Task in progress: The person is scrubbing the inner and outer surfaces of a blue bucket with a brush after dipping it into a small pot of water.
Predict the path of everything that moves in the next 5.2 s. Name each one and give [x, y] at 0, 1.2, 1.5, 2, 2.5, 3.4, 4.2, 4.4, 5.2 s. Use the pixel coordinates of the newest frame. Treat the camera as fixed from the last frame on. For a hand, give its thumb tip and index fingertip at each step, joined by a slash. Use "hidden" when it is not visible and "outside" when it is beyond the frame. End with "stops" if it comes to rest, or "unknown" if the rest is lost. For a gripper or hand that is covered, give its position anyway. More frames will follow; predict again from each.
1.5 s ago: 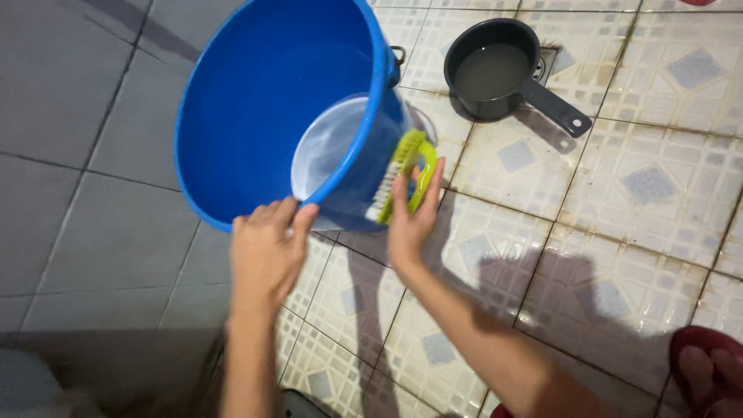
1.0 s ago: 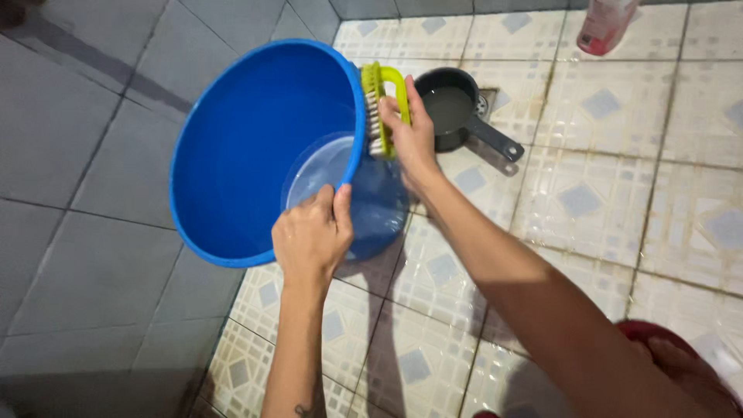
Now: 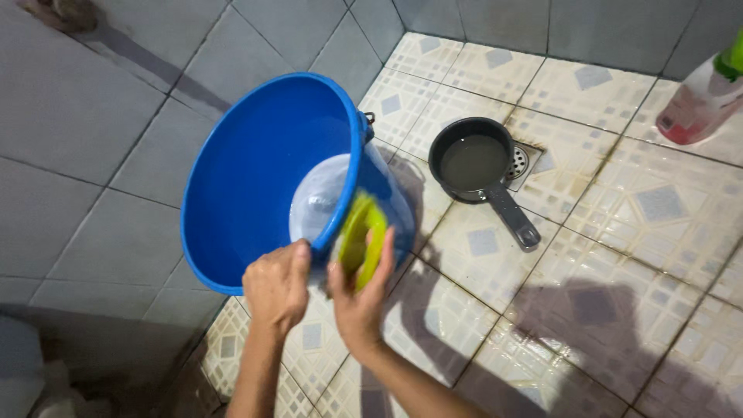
blue plastic bucket: [296, 186] [275, 174] [284, 179] [303, 174] [308, 170] [313, 169] [319, 171] [321, 170] [310, 171]
yellow-green scrub brush: [361, 242] [355, 203] [448, 139] [468, 169] [399, 187] [389, 213] [414, 250] [427, 226] [419, 203]
left hand: [303, 249]/[303, 262] [325, 214]/[312, 229] [328, 207]/[324, 222] [333, 211]/[325, 226] [320, 244]/[302, 258] [325, 237]/[299, 257] stops
right hand: [341, 259]/[400, 227] [337, 223]/[388, 175] [437, 154]/[460, 125] [461, 169]/[482, 147] [390, 196]/[409, 176] [377, 226]/[392, 215] [411, 245]/[413, 246] [425, 213]/[433, 220] [415, 198]/[436, 181]

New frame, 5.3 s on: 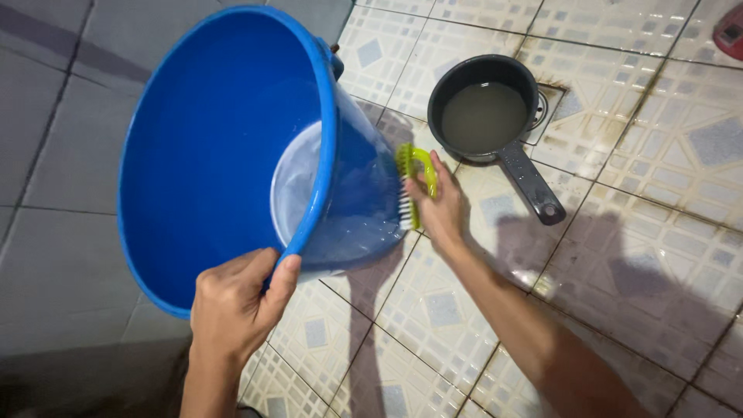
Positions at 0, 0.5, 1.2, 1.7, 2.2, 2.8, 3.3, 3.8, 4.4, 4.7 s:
blue plastic bucket: [258, 160] [254, 165] [257, 143] [254, 148] [241, 153] [250, 151] [246, 149] [251, 151] [251, 149] [249, 143]
yellow-green scrub brush: [413, 186] [409, 165] [407, 171] [390, 204] [390, 162] [388, 130] [390, 133] [339, 241] [331, 33] [279, 249]
left hand: [296, 255]/[267, 285] [295, 259]/[266, 289] [280, 232]/[268, 257] [269, 222]/[262, 245] [270, 206]/[271, 234] [273, 207]/[271, 233] [270, 207]/[270, 237] [260, 211]/[267, 237] [264, 222]/[268, 251] [260, 221]/[259, 246]
right hand: [407, 186]/[437, 156] [406, 162]/[426, 137] [402, 161]/[442, 136] [379, 202]/[423, 190] [380, 153]/[418, 133] [377, 125]/[417, 96] [377, 125]/[423, 100] [316, 264]/[373, 220] [312, 28]/outside [278, 277]/[299, 221]

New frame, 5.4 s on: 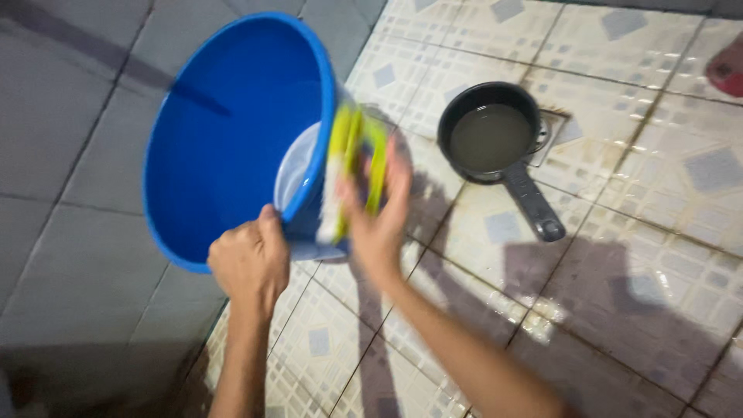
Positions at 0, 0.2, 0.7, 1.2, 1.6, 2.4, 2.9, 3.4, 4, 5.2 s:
blue plastic bucket: [261, 145] [264, 144] [267, 148] [262, 146] [259, 147] [254, 147] [274, 148] [267, 148] [234, 164] [269, 148]
yellow-green scrub brush: [353, 172] [376, 174] [392, 174] [379, 163] [382, 181] [360, 105] [342, 205] [322, 241] [466, 133] [393, 210]
left hand: [271, 207]/[271, 236] [273, 209]/[274, 237] [270, 211]/[274, 233] [268, 209]/[272, 236] [268, 209]/[268, 234] [265, 207]/[267, 235] [268, 224]/[278, 207] [266, 224]/[277, 206] [273, 199]/[274, 222] [314, 186]/[298, 220]
right hand: [342, 189]/[392, 147] [359, 180]/[407, 158] [383, 162]/[420, 144] [368, 158]/[407, 138] [372, 169]/[408, 155] [365, 91]/[389, 60] [328, 224]/[379, 201] [320, 256]/[362, 230] [488, 145]/[488, 138] [418, 186]/[414, 180]

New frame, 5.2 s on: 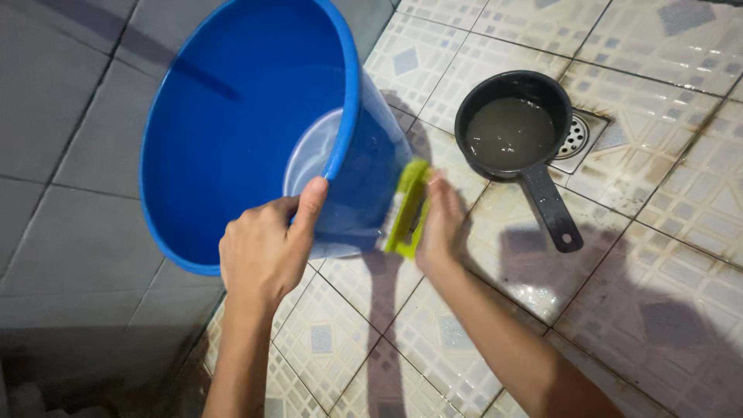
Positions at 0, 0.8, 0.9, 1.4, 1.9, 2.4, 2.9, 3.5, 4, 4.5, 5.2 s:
blue plastic bucket: [273, 137] [280, 133] [283, 130] [292, 131] [292, 139] [289, 141] [281, 150] [258, 151] [246, 154] [261, 144] [279, 137]
yellow-green scrub brush: [407, 209] [412, 177] [387, 168] [433, 170] [437, 188] [408, 243] [363, 218] [390, 173] [375, 193] [348, 209] [431, 206]
left hand: [321, 184]/[302, 218] [321, 182]/[300, 228] [321, 181]/[301, 218] [320, 182]/[299, 224] [324, 181]/[303, 220] [327, 179]/[302, 210] [327, 165]/[308, 207] [252, 240]/[248, 249] [307, 197]/[305, 212] [314, 165]/[307, 199] [325, 164]/[312, 203]
right hand: [437, 186]/[433, 178] [408, 161]/[414, 158] [380, 175]/[385, 163] [431, 153]/[449, 154] [429, 182]/[435, 184] [408, 225]/[419, 225] [350, 235]/[380, 218] [389, 176]/[407, 159] [360, 203]/[398, 172] [321, 239]/[357, 196] [425, 203]/[428, 203]

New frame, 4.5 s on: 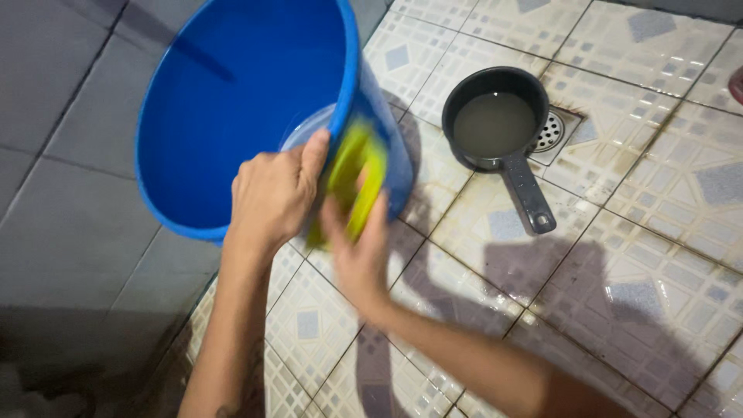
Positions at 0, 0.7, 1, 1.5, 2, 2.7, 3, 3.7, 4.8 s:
blue plastic bucket: [273, 116] [290, 110] [291, 112] [286, 115] [287, 111] [289, 108] [298, 111] [299, 119] [268, 131]
yellow-green scrub brush: [351, 182] [423, 195] [414, 179] [350, 190] [390, 143] [364, 157] [368, 167] [400, 220] [471, 91]
left hand: [323, 137]/[312, 173] [333, 137]/[317, 177] [337, 135]/[322, 172] [323, 130]/[328, 131] [354, 90]/[336, 99] [324, 143]/[331, 160] [332, 142]/[336, 152] [328, 140]/[322, 168] [256, 126]/[308, 146]
right hand: [326, 208]/[359, 172] [418, 190]/[421, 192] [406, 185]/[422, 169] [334, 201]/[366, 177] [375, 156]/[400, 136] [347, 182]/[373, 156] [348, 192]/[372, 172] [391, 230]/[409, 216] [468, 84]/[489, 66]

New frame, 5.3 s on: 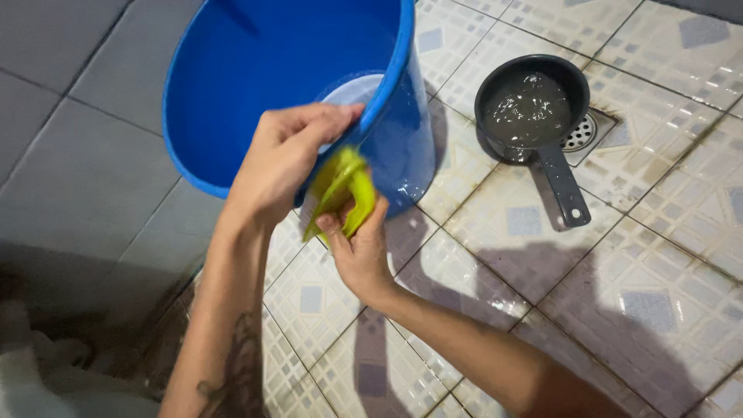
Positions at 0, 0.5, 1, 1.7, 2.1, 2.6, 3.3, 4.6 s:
blue plastic bucket: [302, 93] [285, 108] [292, 113] [294, 86] [308, 87] [319, 65] [327, 65] [309, 71]
yellow-green scrub brush: [339, 195] [438, 181] [348, 256] [496, 71] [503, 114] [454, 119] [409, 190] [384, 167]
left hand: [345, 117]/[361, 111] [356, 137]/[354, 105] [338, 165]/[303, 174] [380, 130]/[335, 155] [359, 102]/[313, 133] [377, 87]/[334, 120] [384, 82]/[341, 119] [334, 82]/[338, 112]
right hand: [323, 219]/[357, 187] [436, 174]/[438, 171] [346, 260]/[355, 250] [500, 76]/[522, 60] [528, 106]/[532, 107] [451, 138]/[479, 109] [407, 181]/[420, 176] [375, 173]/[410, 153]

